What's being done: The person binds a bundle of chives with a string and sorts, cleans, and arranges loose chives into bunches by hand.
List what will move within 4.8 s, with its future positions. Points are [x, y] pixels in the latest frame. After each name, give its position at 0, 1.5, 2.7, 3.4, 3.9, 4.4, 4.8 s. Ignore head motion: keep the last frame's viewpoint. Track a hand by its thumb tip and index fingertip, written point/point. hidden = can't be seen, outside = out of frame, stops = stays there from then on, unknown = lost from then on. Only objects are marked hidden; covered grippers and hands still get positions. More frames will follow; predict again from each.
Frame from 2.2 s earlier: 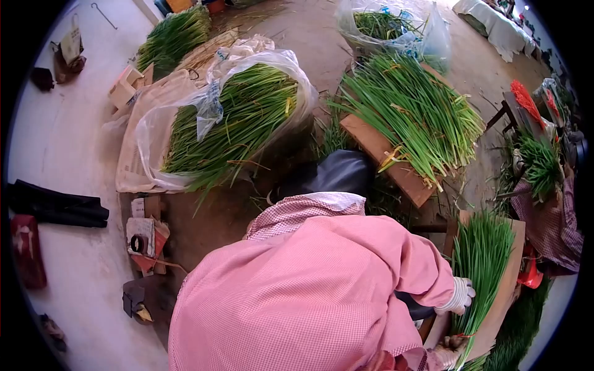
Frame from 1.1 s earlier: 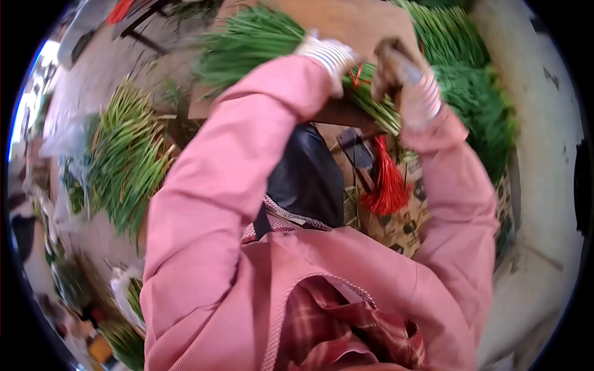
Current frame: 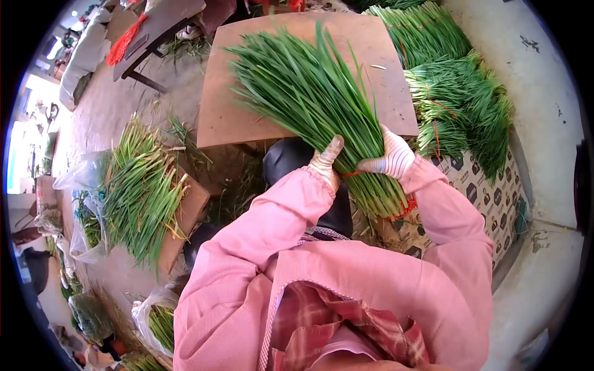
large bundle of chives: [320, 111] [289, 75] [322, 90] [478, 247] [469, 165] [429, 172] [429, 172]
red string: [351, 173] [330, 74] [344, 126] [452, 243] [453, 173] [436, 165] [436, 165]
left hand: [339, 134]/[348, 120] [325, 100]/[324, 51] [327, 114]/[336, 74] [408, 188]/[438, 177] [396, 134]/[415, 127] stops
right hand: [360, 163]/[362, 122] [349, 79]/[353, 76] [333, 157]/[328, 156] [471, 256]/[458, 237] [466, 171]/[460, 173] [431, 188]/[433, 189] [404, 237]/[404, 234]

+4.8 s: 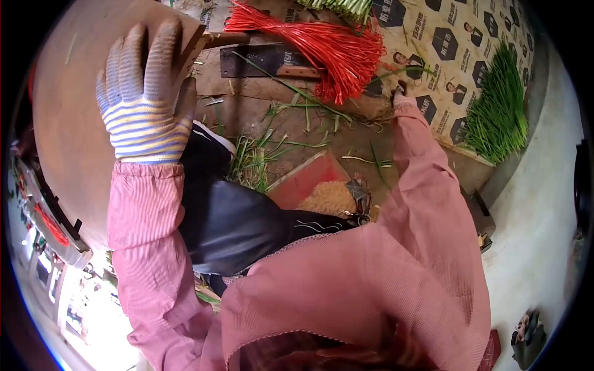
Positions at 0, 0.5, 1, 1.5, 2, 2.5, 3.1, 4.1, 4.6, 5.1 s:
red string: hidden hidden [380, 161] [269, 202] [93, 234] stops
small bunch of chives: hidden hidden hidden hidden hidden hidden [180, 302] [199, 299] [203, 304] [209, 340]
left hand: [181, 78]/[178, 21] [179, 79]/[173, 22] [186, 85]/[172, 21] [128, 276]/[112, 273] [193, 296]/[183, 296] [209, 304]/[197, 303] [213, 315]/[204, 314] [195, 290]/[193, 285] [197, 298]/[198, 295] [206, 338]/[201, 333]
right hand: [397, 84]/[396, 79] [382, 83]/[387, 83] [398, 182]/[399, 178] [276, 219]/[248, 225] [56, 161]/[46, 159] [89, 238]/[80, 234] [155, 301]/[150, 296] [197, 291]/[198, 281] [197, 282]/[192, 274] [202, 285]/[196, 273]

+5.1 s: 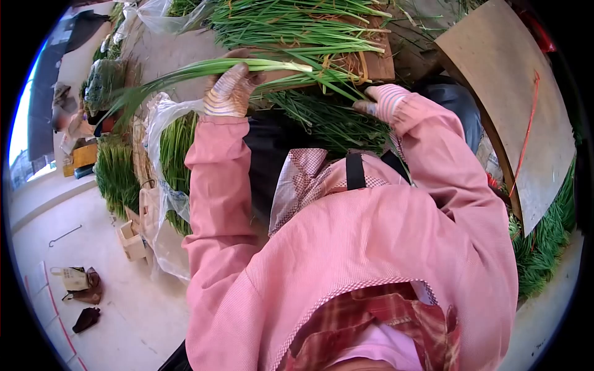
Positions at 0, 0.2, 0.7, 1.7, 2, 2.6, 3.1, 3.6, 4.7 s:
small bunch of chives: [223, 67] [281, 65] [300, 84] [248, 105] [249, 105] [306, 74] [260, 71] [291, 80] [163, 139]
left hand: [243, 64]/[245, 52] [295, 78]/[302, 60] [325, 97]/[328, 86] [259, 91]/[263, 86] [281, 99]/[283, 95] [337, 84]/[332, 89] [289, 69]/[289, 75] [311, 89]/[315, 93] [163, 137]/[180, 107]
right hand: [359, 102]/[369, 95] [358, 83]/[353, 86] [341, 109]/[341, 109] [356, 89]/[349, 67] [373, 59]/[377, 56] [347, 81]/[348, 85] [362, 106]/[367, 95] [341, 102]/[345, 105] [333, 95]/[330, 75]

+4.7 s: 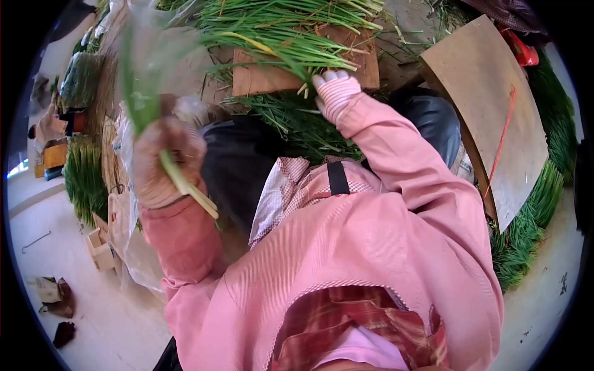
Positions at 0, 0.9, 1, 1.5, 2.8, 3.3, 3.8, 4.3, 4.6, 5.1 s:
small bunch of chives: [153, 130] [262, 74] [257, 75] [241, 93] [266, 81] [282, 64] [295, 91] [298, 97] [281, 98] [281, 73]
few chive stalks: [283, 56] [334, 40] outside outside hidden hidden hidden hidden hidden hidden
left hand: [156, 127]/[175, 95] [282, 68]/[285, 67] [278, 71]/[281, 70] [271, 86]/[271, 77] [300, 87]/[291, 89] [304, 66]/[295, 72] [321, 110]/[314, 112] [307, 109]/[315, 109] [299, 103]/[303, 103] [283, 75]/[291, 69]
right hand: [320, 101]/[319, 81] [398, 33]/[401, 26] outside/[420, 2] unknown

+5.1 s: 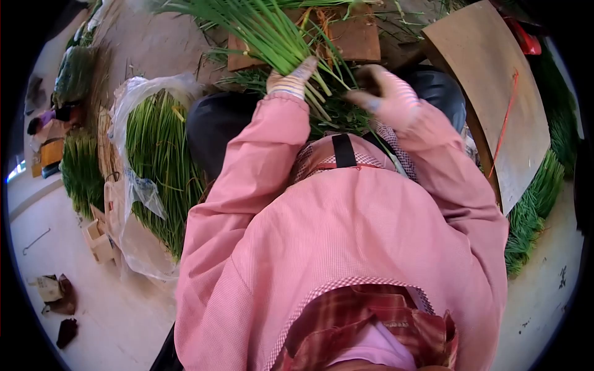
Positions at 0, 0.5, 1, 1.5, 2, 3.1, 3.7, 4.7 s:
small bunch of chives: [278, 45] [285, 77] [278, 61] [255, 30] [279, 74] [283, 91] [277, 94] [219, 55]
left hand: [281, 45]/[289, 41] [302, 83]/[300, 91] [300, 67]/[294, 75] [279, 30]/[273, 33] [291, 80]/[291, 87] [308, 113]/[299, 99] [306, 120]/[290, 102] [257, 62]/[252, 49]
right hand: [352, 97]/[358, 78] [327, 108]/[326, 106] [324, 87]/[328, 84] [366, 100]/[364, 106] [318, 95]/[319, 97] [315, 99]/[317, 98] [338, 26]/[342, 18] [330, 46]/[328, 24]

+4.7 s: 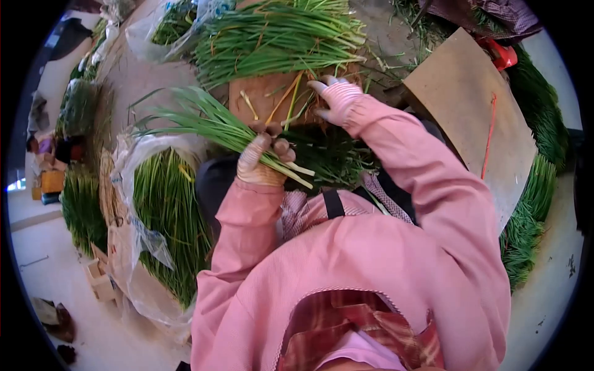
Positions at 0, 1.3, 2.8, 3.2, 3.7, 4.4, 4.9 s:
small bunch of chives: [227, 132] [269, 138] [233, 139] [170, 151] [253, 57] [232, 59] [214, 136]
chive stalk: hidden [299, 101] [260, 139] hidden hidden hidden hidden
left hand: [260, 139]/[255, 126] [298, 135]/[295, 144] [263, 137]/[261, 141] [194, 145]/[198, 143] [277, 57]/[280, 59] [257, 58]/[256, 58] [219, 129]/[227, 135]
right hand: [321, 111]/[318, 89] [343, 141]/[340, 138] [310, 162]/[312, 157] [313, 103]/[290, 89] [309, 117]/[306, 112] [342, 148]/[335, 138] [343, 54]/[346, 49]

